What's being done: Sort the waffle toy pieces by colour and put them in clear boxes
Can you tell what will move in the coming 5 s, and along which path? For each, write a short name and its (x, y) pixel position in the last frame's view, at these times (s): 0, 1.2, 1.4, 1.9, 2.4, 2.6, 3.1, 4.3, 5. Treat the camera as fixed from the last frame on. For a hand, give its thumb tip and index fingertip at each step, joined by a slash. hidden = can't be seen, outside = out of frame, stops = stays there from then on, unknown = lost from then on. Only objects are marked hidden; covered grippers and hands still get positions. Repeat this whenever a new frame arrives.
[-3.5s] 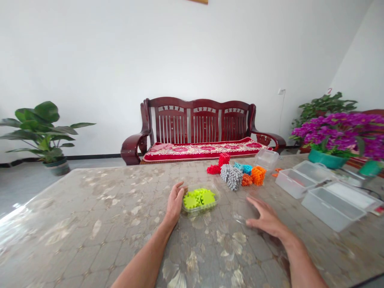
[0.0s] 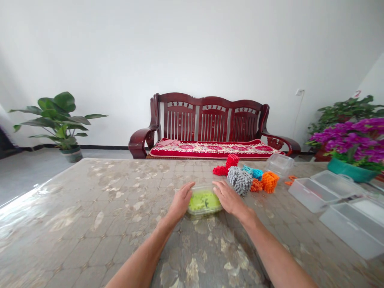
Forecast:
clear tub of lime green waffle pieces: (204, 203) (204, 203) (204, 203) (204, 203) (209, 201) (207, 196) (193, 169) (195, 165) (195, 165)
clear plastic tub lid: (204, 197) (206, 199) (208, 199) (210, 195) (208, 196) (206, 191) (192, 166) (195, 162) (195, 162)
left hand: (192, 192)/(196, 185) (198, 196)/(197, 184) (200, 196)/(199, 185) (206, 198)/(206, 186) (194, 191)/(191, 196) (194, 187)/(191, 191) (189, 171)/(183, 173) (193, 187)/(193, 183) (201, 193)/(202, 193)
right hand: (216, 188)/(211, 183) (215, 189)/(212, 183) (219, 185)/(212, 181) (229, 187)/(221, 179) (231, 189)/(222, 185) (234, 188)/(225, 185) (229, 187)/(221, 188) (222, 192)/(217, 191) (223, 192)/(218, 191)

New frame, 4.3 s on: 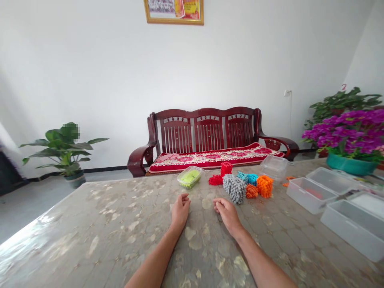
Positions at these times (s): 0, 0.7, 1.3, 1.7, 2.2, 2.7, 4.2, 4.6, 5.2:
clear hinged box with white label: (358, 226) (358, 226) (358, 226) (358, 226) (358, 226) (358, 226) (315, 242) (217, 234) (200, 209)
left hand: (188, 201)/(188, 196) (195, 206)/(197, 205) (196, 202)/(197, 206) (196, 203)/(198, 205) (197, 204)/(199, 206) (197, 206)/(199, 206) (197, 207)/(200, 208) (192, 200)/(198, 197) (188, 196)/(197, 198)
right hand: (216, 203)/(212, 202) (217, 203)/(213, 202) (216, 203)/(213, 201) (216, 203)/(212, 202) (215, 207)/(210, 204) (209, 216)/(201, 215) (294, 250)/(286, 246) (209, 280)/(219, 281) (222, 197)/(217, 189)

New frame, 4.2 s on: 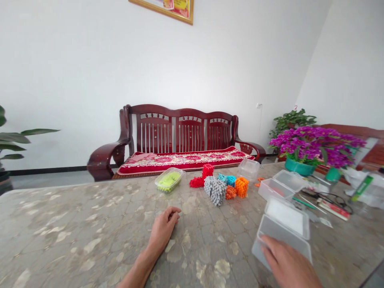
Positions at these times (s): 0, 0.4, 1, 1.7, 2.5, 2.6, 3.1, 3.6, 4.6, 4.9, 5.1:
clear hinged box with white label: (283, 236) (199, 241) (181, 216) (182, 217) (179, 220) (179, 220) (183, 218) stops
grey waffle piece: hidden hidden hidden (217, 188) (181, 218) (180, 221) (176, 230) (176, 230) hidden hidden hidden
grey waffle piece: hidden hidden hidden hidden hidden hidden hidden (219, 186) (186, 225) stops
left hand: (177, 214)/(180, 214) (173, 206)/(179, 202) (168, 202)/(178, 203) (166, 201)/(176, 202) (167, 202)/(175, 201) (167, 202)/(175, 200) (166, 200)/(179, 202) stops
right hand: (267, 246)/(260, 243) outside (206, 201)/(201, 193) (216, 185)/(222, 173) (188, 225)/(173, 209) (186, 228)/(171, 214) (205, 190)/(200, 185) (219, 187)/(222, 179) (202, 201)/(194, 195) (221, 184)/(222, 179) (218, 188)/(222, 181)

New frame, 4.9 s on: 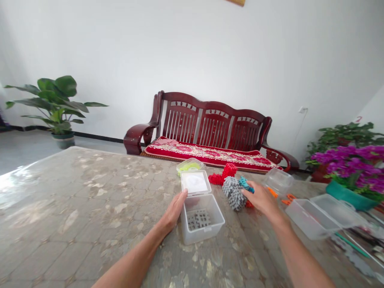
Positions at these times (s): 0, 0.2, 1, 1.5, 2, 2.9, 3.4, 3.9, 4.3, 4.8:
grey waffle piece: hidden (241, 192) (203, 207) (200, 218) (200, 218) hidden hidden hidden hidden hidden
grey waffle piece: hidden hidden hidden hidden (241, 192) (208, 212) (205, 219) (205, 219) hidden hidden
grey waffle piece: hidden hidden hidden hidden hidden hidden hidden (242, 192) (208, 201) (205, 219)
right hand: (244, 189)/(245, 183) (240, 191)/(245, 186) (208, 216)/(198, 198) (214, 198)/(207, 192) (238, 193)/(242, 186) (213, 217)/(200, 201) (239, 192)/(240, 184) (240, 194)/(242, 185) (215, 208)/(204, 190) (214, 199)/(204, 191)

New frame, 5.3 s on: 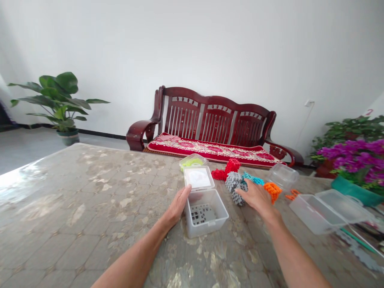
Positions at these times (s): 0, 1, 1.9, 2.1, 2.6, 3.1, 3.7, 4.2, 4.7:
grey waffle piece: (241, 186) (211, 205) (207, 210) (207, 210) hidden hidden hidden hidden hidden
grey waffle piece: hidden hidden hidden hidden hidden (243, 191) (241, 188) (205, 207) (205, 212)
right hand: (238, 189)/(245, 182) (219, 206)/(210, 190) (213, 205)/(212, 213) (213, 199)/(213, 207) (205, 213)/(207, 217) (242, 190)/(247, 182) (236, 192)/(238, 179) (206, 208)/(201, 192) (240, 194)/(244, 188)

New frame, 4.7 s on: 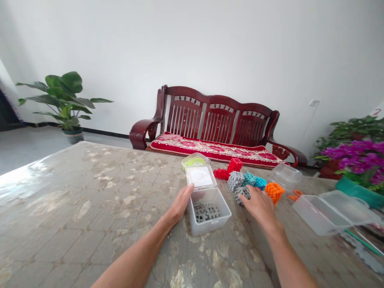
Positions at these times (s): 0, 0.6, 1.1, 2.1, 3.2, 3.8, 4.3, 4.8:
grey waffle piece: (244, 192) (245, 191) (213, 196) (209, 209) hidden hidden hidden hidden
grey waffle piece: hidden hidden hidden (244, 192) (206, 209) (207, 215) stops
right hand: (242, 193)/(246, 187) (242, 192)/(247, 184) (218, 205)/(214, 183) (243, 195)/(246, 187) (217, 217)/(205, 197) (217, 211)/(204, 207) (214, 210)/(206, 215) (244, 188)/(243, 182)

